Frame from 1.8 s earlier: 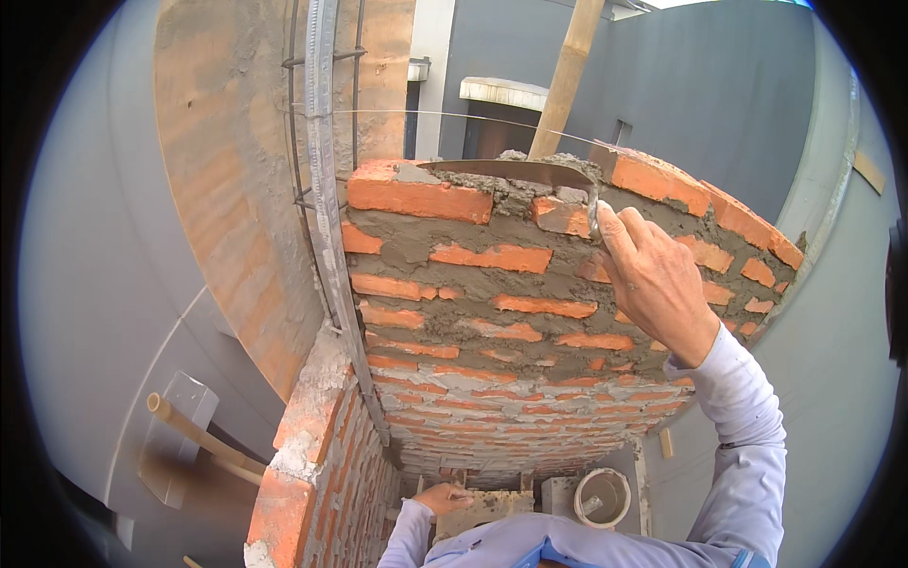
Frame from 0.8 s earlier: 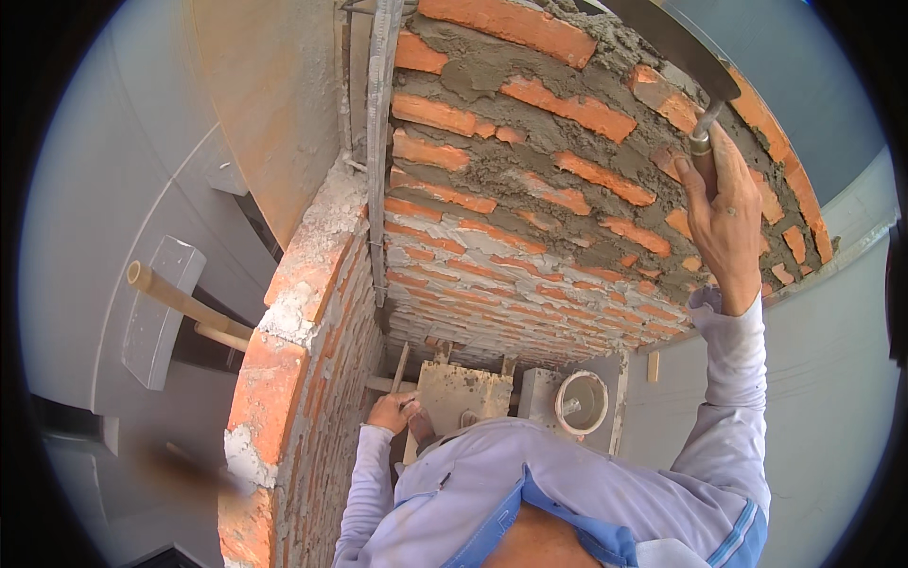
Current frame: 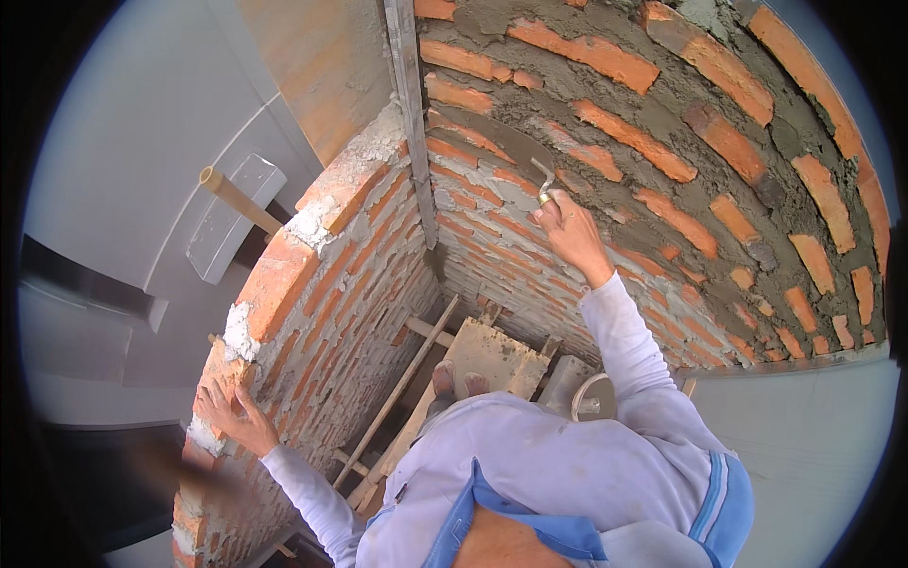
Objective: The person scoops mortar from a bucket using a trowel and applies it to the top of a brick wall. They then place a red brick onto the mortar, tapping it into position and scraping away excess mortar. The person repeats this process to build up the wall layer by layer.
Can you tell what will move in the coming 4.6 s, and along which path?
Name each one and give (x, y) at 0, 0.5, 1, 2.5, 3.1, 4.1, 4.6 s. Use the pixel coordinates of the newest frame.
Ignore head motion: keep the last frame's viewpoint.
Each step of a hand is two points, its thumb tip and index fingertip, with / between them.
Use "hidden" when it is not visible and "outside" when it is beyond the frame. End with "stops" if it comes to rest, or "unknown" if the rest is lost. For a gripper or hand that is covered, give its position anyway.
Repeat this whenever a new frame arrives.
metal trowel with wooden handle: (522, 153) (591, 192) (435, 169) (294, 194) stops
left hand: (235, 388)/(210, 379) (249, 422)/(222, 417) (228, 457)/(202, 454) (188, 465)/(185, 462) (193, 470)/(187, 465) stops
right hand: (540, 215)/(551, 205) (593, 255)/(606, 237) (450, 222)/(458, 200) (309, 243)/(314, 249) (301, 258)/(308, 248) (303, 262)/(307, 245) (306, 255)/(310, 250)

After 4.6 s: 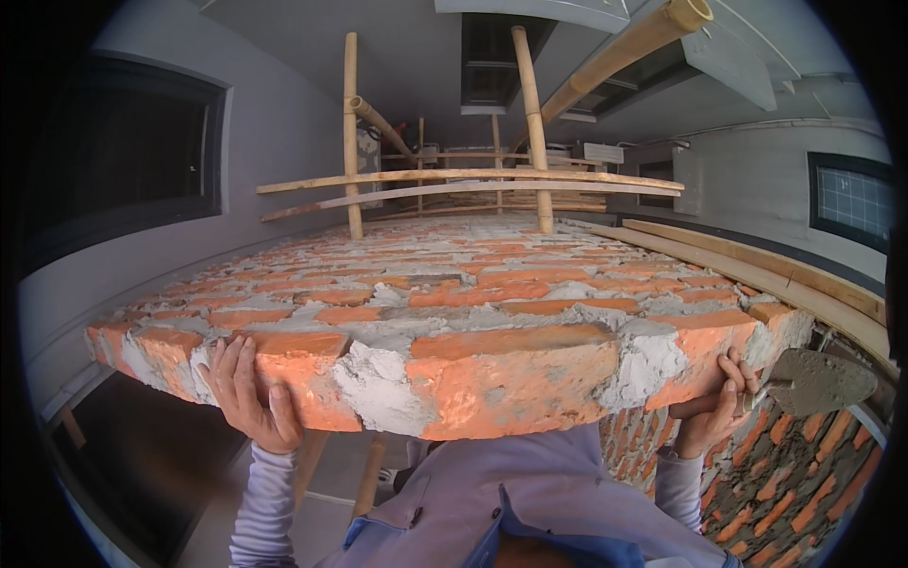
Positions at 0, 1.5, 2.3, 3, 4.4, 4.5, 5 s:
right hand: (731, 384)/(728, 361) (715, 392)/(734, 363) (714, 390)/(733, 361) (716, 394)/(725, 370) (716, 388)/(736, 365) stops

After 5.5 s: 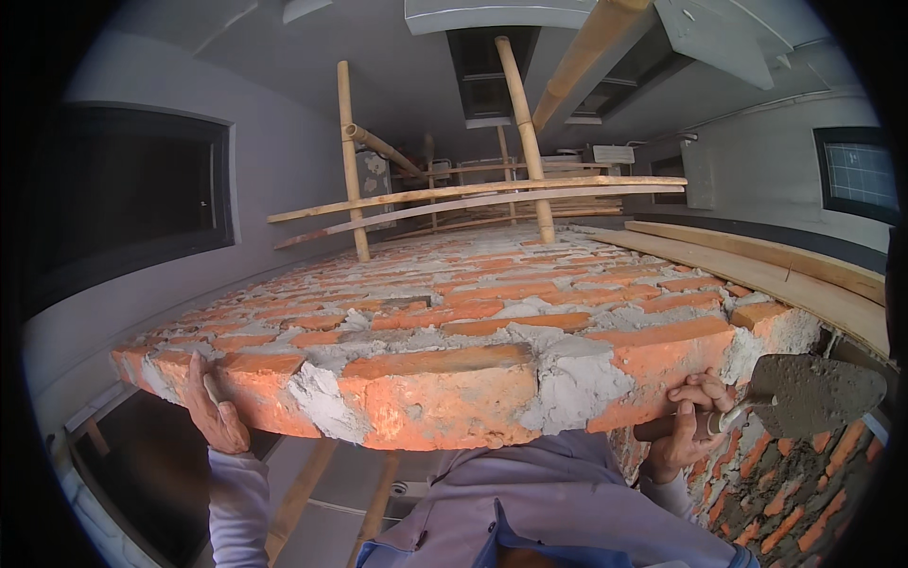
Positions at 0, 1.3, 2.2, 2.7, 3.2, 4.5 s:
left hand: (223, 405)/(195, 356) (215, 373)/(200, 335) (197, 370)/(197, 337) (189, 371)/(179, 340) (185, 368)/(179, 344) (198, 362)/(179, 333)
right hand: (687, 405)/(707, 383) (693, 402)/(719, 362) (692, 408)/(712, 379) stops

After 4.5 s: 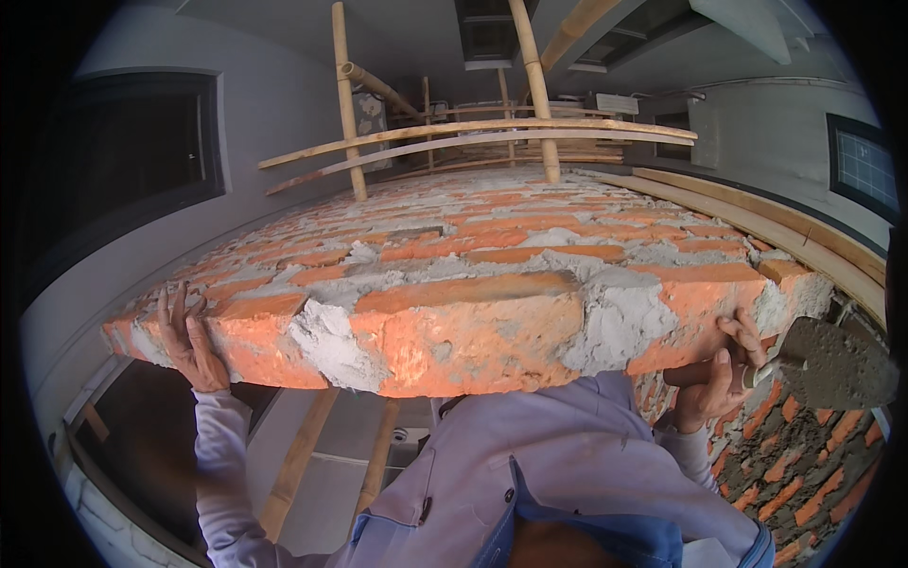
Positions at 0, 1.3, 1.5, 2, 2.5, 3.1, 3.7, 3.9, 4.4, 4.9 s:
left hand: (186, 318)/(165, 290) (186, 315)/(184, 290) (186, 309)/(191, 291) (189, 310)/(199, 301) (186, 312)/(199, 297) (187, 311)/(200, 297) (188, 311)/(201, 297) (188, 311)/(202, 297) (190, 310)/(198, 295) (192, 313)/(177, 288)

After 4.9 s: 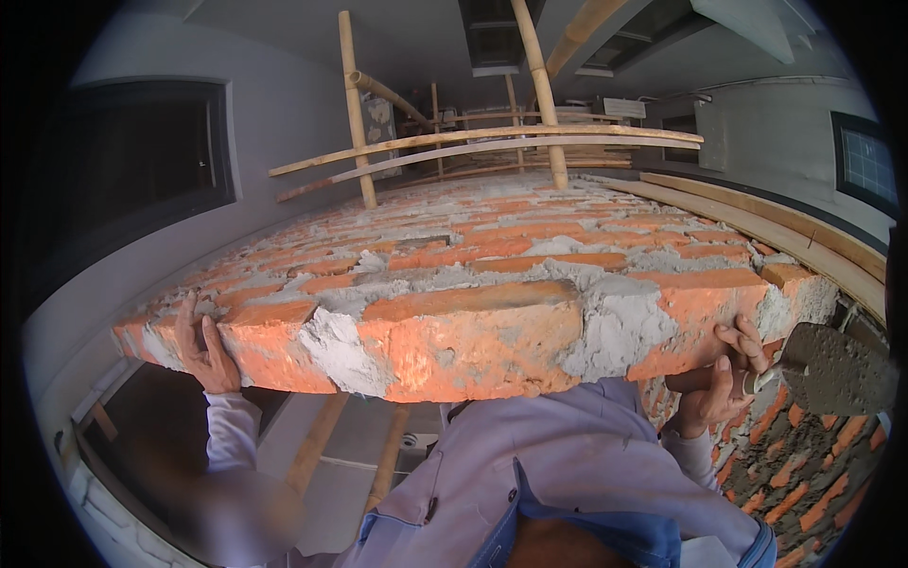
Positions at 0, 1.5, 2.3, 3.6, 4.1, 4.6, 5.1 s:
metal trowel with wooden handle: (812, 369) (812, 363) (815, 362) (818, 328) (814, 334) (811, 338) (816, 330)
left hand: (204, 319)/(189, 294) (210, 315)/(211, 303) (209, 319)/(203, 306) (179, 298)/(159, 307) (189, 323)/(176, 305) (197, 322)/(180, 305) (198, 320)/(178, 299)
right hand: (724, 362)/(746, 334) (737, 350)/(746, 328) (742, 348)/(750, 328) (737, 349)/(760, 298) (731, 353)/(754, 307) stops

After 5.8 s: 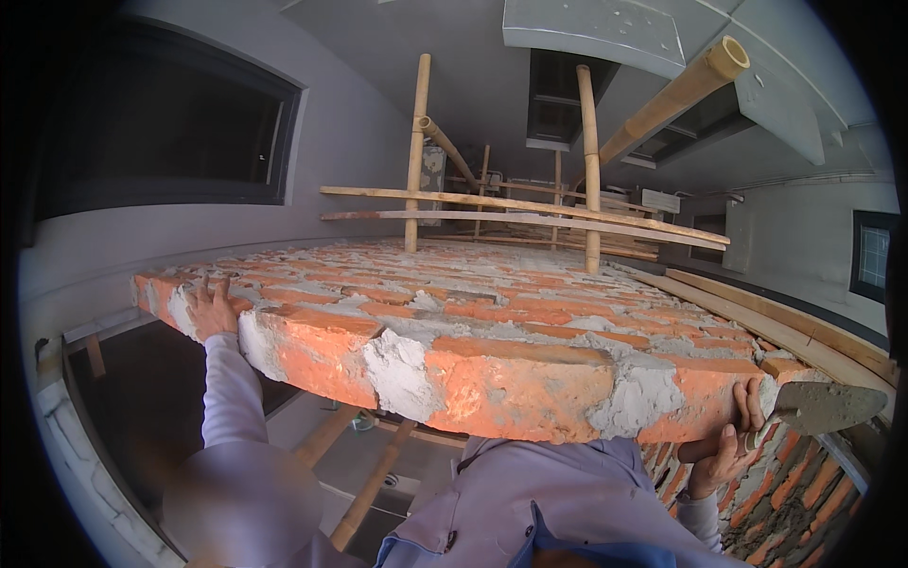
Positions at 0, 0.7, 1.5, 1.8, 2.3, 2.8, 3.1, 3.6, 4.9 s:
left hand: (229, 294)/(223, 281) (234, 301)/(219, 273) (227, 295)/(217, 273) (220, 290)/(218, 274) (225, 294)/(217, 274) (228, 296)/(218, 272) (229, 295)/(218, 272) (226, 293)/(219, 273) (206, 302)/(204, 286)

